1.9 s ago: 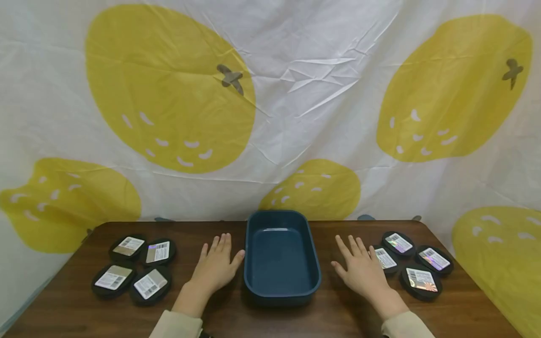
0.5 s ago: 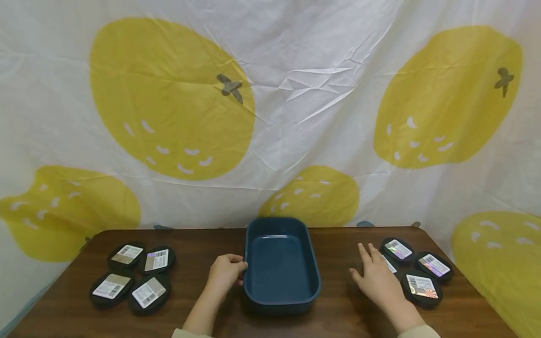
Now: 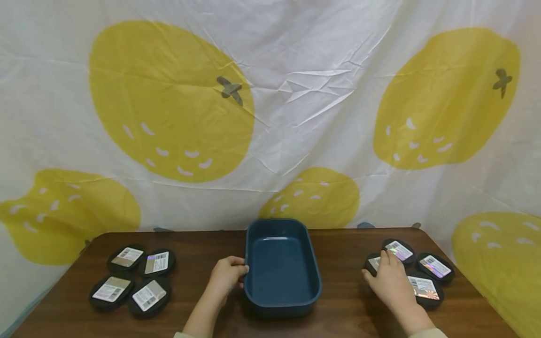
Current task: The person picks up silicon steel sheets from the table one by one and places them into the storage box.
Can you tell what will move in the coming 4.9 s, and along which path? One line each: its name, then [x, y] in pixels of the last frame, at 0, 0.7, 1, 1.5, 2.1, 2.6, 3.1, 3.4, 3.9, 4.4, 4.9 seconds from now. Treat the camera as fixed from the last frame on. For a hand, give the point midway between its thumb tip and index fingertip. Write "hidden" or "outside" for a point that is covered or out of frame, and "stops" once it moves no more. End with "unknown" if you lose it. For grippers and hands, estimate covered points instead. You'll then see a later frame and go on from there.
black round disc with label: [377, 265] [379, 265] [380, 265] [378, 264] [372, 264] [370, 264] [369, 261] [368, 258] [358, 252] [337, 250] [315, 254]
right hand: [363, 255] [374, 261] [372, 261] [369, 260] [364, 259] [362, 260] [361, 255] [360, 252] [351, 246] [331, 244] [311, 248]

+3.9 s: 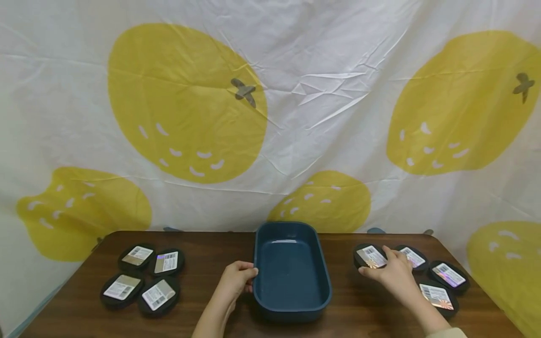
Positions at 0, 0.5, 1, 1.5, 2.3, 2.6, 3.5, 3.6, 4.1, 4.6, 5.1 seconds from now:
black round disc with label: [371, 257] [350, 255] [328, 258] [309, 256] [291, 268] [288, 275] [288, 286] stops
right hand: [361, 251] [341, 249] [320, 252] [303, 249] [287, 264] [286, 270] [285, 285] [286, 285] [286, 286] [287, 285] [287, 279]

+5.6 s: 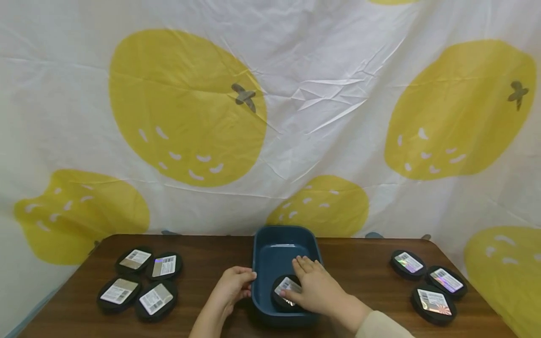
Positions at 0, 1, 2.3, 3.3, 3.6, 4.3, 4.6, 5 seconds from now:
right hand: [283, 269] [304, 271] [330, 281] [356, 285] [367, 286] [391, 284] [405, 284] [417, 290]

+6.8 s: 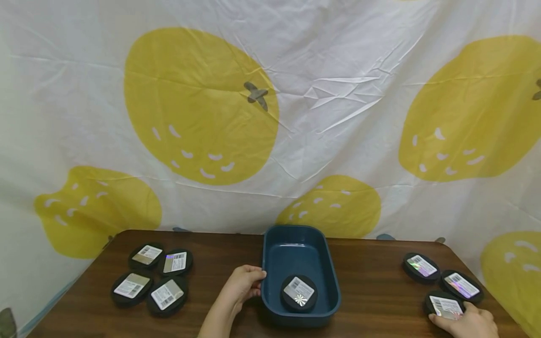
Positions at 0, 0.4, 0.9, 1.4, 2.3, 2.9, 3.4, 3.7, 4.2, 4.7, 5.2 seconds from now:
black round disc with label: [446, 308] [445, 305] [438, 301] [428, 299] [395, 283] [372, 272] [356, 269] [346, 268] [330, 269] [321, 271] [314, 271]
right hand: [432, 302] [432, 300] [426, 293] [415, 289] [383, 274] [361, 266] [345, 262] [337, 262] [324, 264] [316, 265] [310, 268]

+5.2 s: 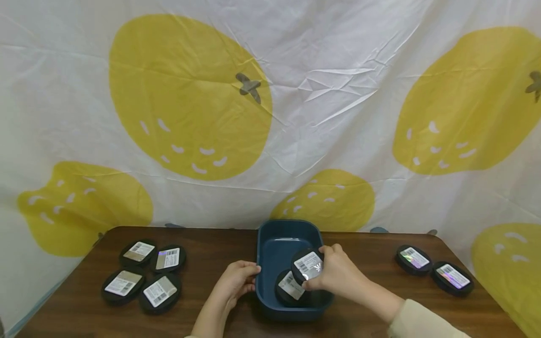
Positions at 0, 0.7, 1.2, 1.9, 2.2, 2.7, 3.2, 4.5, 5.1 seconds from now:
black round disc with label: [309, 266] [297, 276] [294, 280] stops
right hand: [304, 262] [294, 272] [291, 277] [289, 278] [289, 278] [289, 278] [289, 276] [298, 263] [313, 263]

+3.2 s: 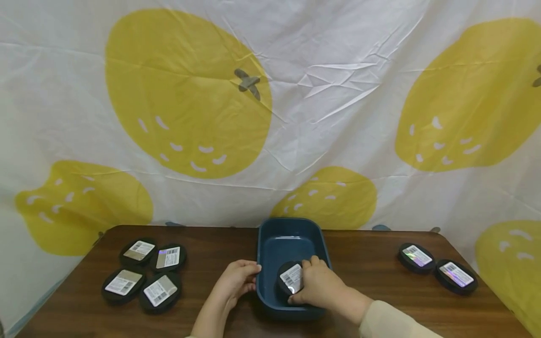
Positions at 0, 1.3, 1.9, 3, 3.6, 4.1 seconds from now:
right hand: [290, 275] [299, 262] [315, 262] [334, 267] [349, 272] [359, 274]

